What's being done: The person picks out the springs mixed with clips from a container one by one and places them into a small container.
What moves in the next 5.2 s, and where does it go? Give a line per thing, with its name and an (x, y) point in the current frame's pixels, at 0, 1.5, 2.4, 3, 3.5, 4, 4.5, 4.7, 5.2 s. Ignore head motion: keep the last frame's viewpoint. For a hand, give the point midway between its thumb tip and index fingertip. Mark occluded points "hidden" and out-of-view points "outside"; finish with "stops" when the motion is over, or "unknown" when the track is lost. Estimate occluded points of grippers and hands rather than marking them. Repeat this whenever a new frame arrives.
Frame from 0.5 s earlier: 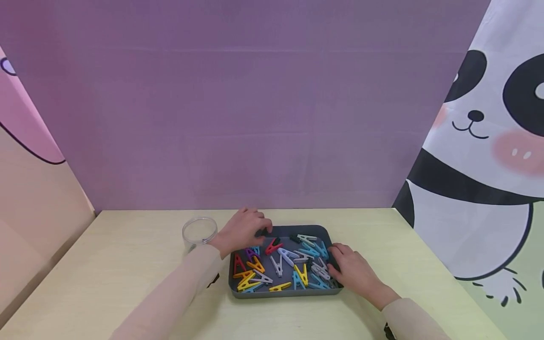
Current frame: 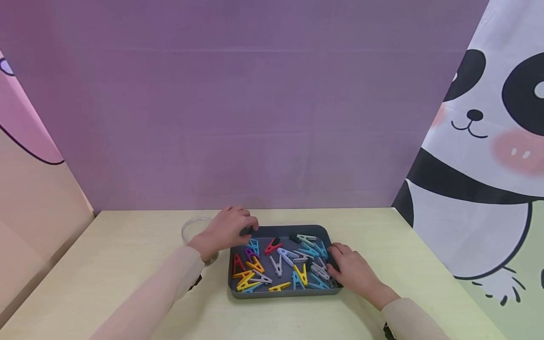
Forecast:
small black spring: (246, 230) (203, 228) (204, 229) hidden hidden hidden hidden hidden hidden
left hand: (264, 232) (218, 229) (217, 230) (217, 228) (228, 223) (246, 229) (263, 239) (268, 242) (281, 243)

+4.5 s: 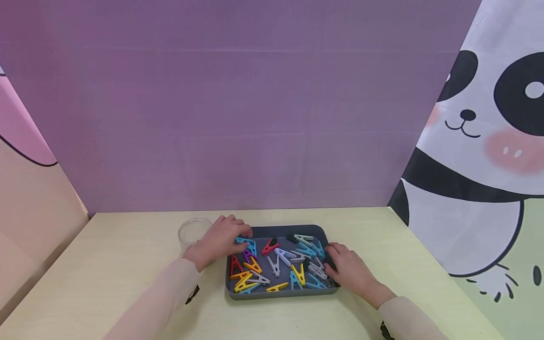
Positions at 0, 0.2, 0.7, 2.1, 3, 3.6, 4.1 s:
left hand: (260, 240) (266, 242) (278, 244) (285, 239) stops

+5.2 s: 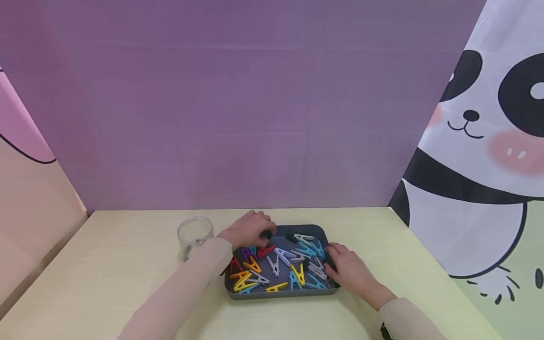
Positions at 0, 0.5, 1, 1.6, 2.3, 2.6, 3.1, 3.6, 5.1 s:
small black spring: (266, 234) (259, 234) (245, 233) (228, 229) (203, 224) (198, 227) (200, 229) hidden hidden
left hand: (282, 237) (274, 236) (261, 236) (241, 231) (217, 226) (214, 228) (215, 230) (215, 230) (246, 233)

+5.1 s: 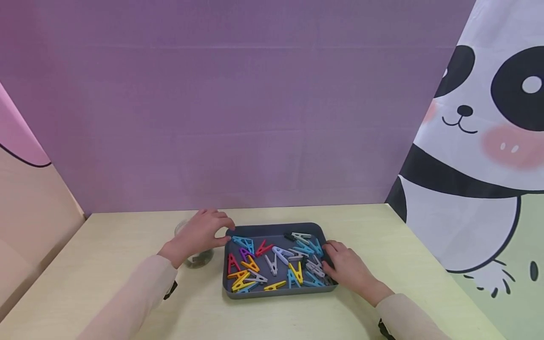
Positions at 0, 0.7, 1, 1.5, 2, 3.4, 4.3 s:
left hand: (243, 233) (277, 248) (289, 253) (304, 254) (312, 254) (316, 258) (316, 261)

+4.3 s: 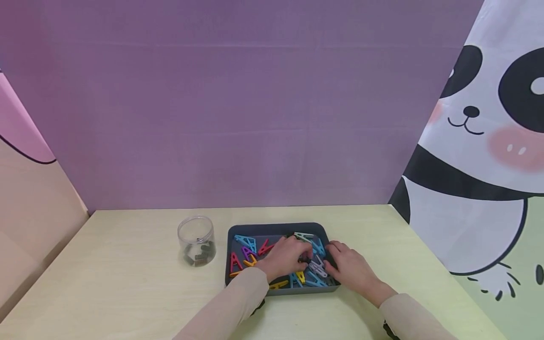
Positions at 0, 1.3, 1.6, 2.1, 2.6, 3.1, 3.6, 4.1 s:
small black spring: (304, 258) (300, 251) (293, 251) (272, 249) (248, 242) (228, 227) (208, 219) (201, 224)
left hand: (318, 261) (311, 252) (304, 251) (283, 248) (261, 242) (240, 227) (222, 219) (216, 225)

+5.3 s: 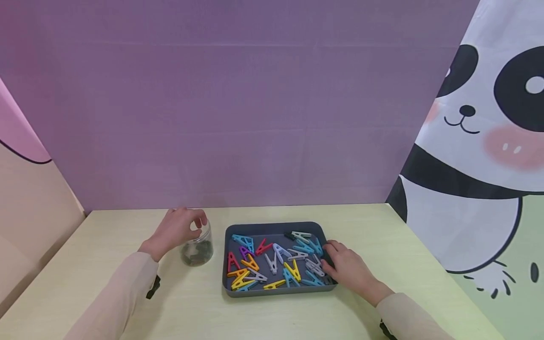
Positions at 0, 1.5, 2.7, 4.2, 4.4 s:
left hand: (216, 227) (272, 238) (299, 235) (298, 235) unknown

